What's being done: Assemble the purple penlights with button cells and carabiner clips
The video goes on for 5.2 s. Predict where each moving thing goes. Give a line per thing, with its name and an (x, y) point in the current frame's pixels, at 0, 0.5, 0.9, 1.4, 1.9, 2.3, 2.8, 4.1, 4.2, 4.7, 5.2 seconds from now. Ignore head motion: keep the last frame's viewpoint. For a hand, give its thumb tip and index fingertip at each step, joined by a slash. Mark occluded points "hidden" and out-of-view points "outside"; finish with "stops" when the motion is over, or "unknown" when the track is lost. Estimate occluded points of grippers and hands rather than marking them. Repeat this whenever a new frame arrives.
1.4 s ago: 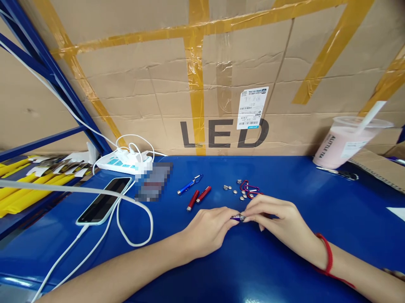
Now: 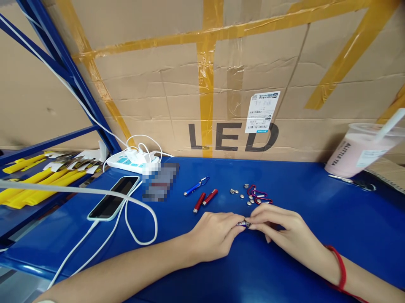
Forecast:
purple penlight body: (242, 224) (242, 222) (243, 228) (244, 230) (243, 226) (239, 219) (238, 217) (242, 218) (242, 218) (243, 230) (243, 231)
small metal end cap: (247, 225) (248, 223) (252, 230) (252, 231) (249, 226) (247, 220) (246, 217) (250, 220) (251, 221) (250, 232) (249, 233)
left hand: (242, 226)/(248, 226) (242, 225)/(248, 224) (244, 230)/(249, 228) (245, 231)/(249, 228) (243, 227)/(254, 221) (241, 221)/(246, 218) (240, 219)/(244, 216) (241, 218)/(247, 219) (240, 218)/(246, 222) (243, 229)/(241, 235) (249, 232)/(245, 238)
right hand: (253, 223)/(248, 228) (250, 223)/(252, 223) (248, 236)/(256, 236) (247, 236)/(254, 235) (246, 230)/(254, 239) (245, 224)/(253, 234) (249, 219)/(250, 217) (254, 221)/(252, 221) (253, 221)/(251, 222) (250, 228)/(252, 233) (248, 230)/(253, 236)

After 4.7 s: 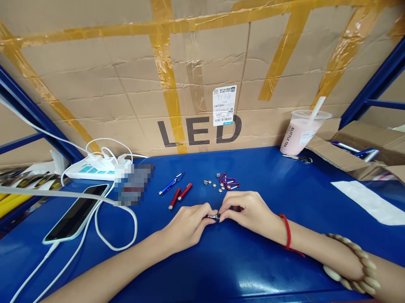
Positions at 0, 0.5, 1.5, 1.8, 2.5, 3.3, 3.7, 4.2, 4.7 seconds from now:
purple penlight body: (212, 216) (211, 217) (208, 215) (209, 217) (209, 217) (209, 217) (209, 217) (209, 208) (201, 199)
small metal end cap: (218, 217) (217, 218) (216, 215) (217, 217) (216, 219) (217, 219) (216, 218) (216, 210) (206, 210)
left hand: (212, 215)/(211, 222) (215, 217)/(214, 223) (212, 216)/(217, 214) (212, 219)/(218, 217) (209, 221)/(217, 217) (211, 221)/(218, 217) (211, 219)/(218, 216) (210, 210)/(218, 211) (203, 198)/(210, 199)
right hand: (217, 214)/(220, 218) (216, 216)/(221, 220) (214, 215)/(221, 216) (214, 218)/(220, 219) (216, 218)/(221, 223) (215, 219)/(221, 224) (216, 218)/(218, 224) (210, 217)/(219, 222) (209, 203)/(217, 211)

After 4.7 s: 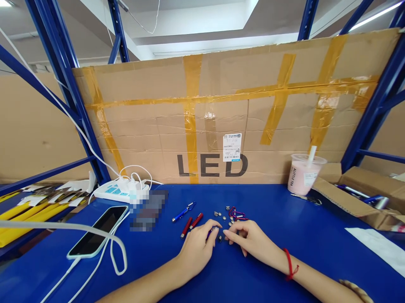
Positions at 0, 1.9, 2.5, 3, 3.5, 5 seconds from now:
left hand: (216, 228)/(222, 230) (216, 223)/(219, 227) (212, 221)/(217, 226) unknown

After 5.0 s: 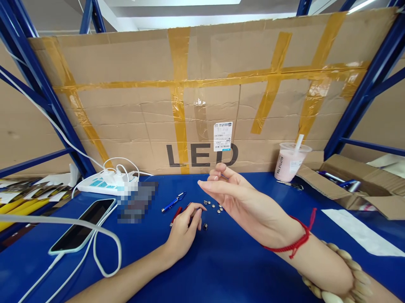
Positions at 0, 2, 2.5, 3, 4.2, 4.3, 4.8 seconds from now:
right hand: (204, 183)/(217, 170) (237, 183)/(260, 250) (206, 200)/(207, 208) (210, 229)/(198, 224) (208, 233)/(201, 230) stops

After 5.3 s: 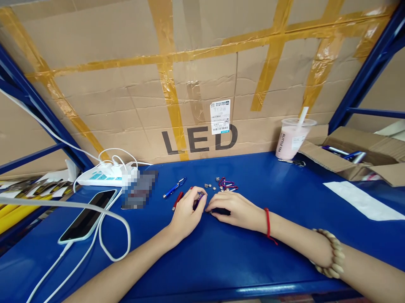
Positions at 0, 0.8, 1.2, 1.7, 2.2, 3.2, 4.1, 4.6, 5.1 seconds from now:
purple penlight body: (199, 197) (200, 198) (204, 200) (203, 202) (204, 199) (205, 200) (208, 202) (211, 210) (212, 215)
small metal end cap: (208, 210) (213, 209) (217, 205) (216, 199) hidden hidden (214, 198) (217, 209) (216, 215)
left hand: (205, 196)/(207, 197) (207, 197)/(206, 193) (209, 199)/(209, 198) (210, 202)/(209, 199) (208, 199)/(211, 199) (208, 200)/(211, 200) (208, 201)/(212, 203) (211, 210)/(211, 213) (213, 214)/(212, 221)
right hand: (213, 214)/(207, 214) (215, 211)/(213, 213) (212, 211)/(213, 207) (213, 200)/(215, 198) (217, 192)/(212, 187) (216, 189)/(211, 184) (215, 195)/(210, 193) (214, 209)/(218, 209) (213, 214)/(222, 228)

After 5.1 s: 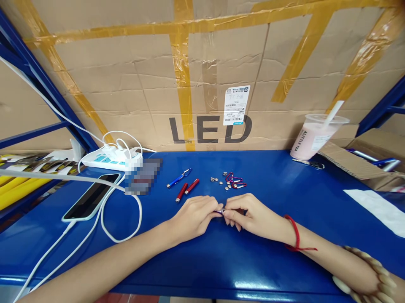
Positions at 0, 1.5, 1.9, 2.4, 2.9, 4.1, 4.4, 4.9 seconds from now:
purple penlight body: (218, 211) (215, 199) (216, 200) (216, 199) (217, 201) (218, 207) stops
small metal end cap: (223, 211) (221, 199) (223, 200) (223, 199) (223, 202) (223, 206) stops
left hand: (220, 210)/(218, 217) (216, 201)/(222, 199) (217, 201)/(223, 199) (217, 201)/(223, 199) (218, 203)/(224, 202) (220, 207)/(224, 208) stops
right hand: (221, 211)/(228, 226) (225, 200)/(225, 199) (226, 200)/(225, 200) (225, 199)/(225, 199) (223, 201)/(226, 202) (220, 205)/(227, 208) stops

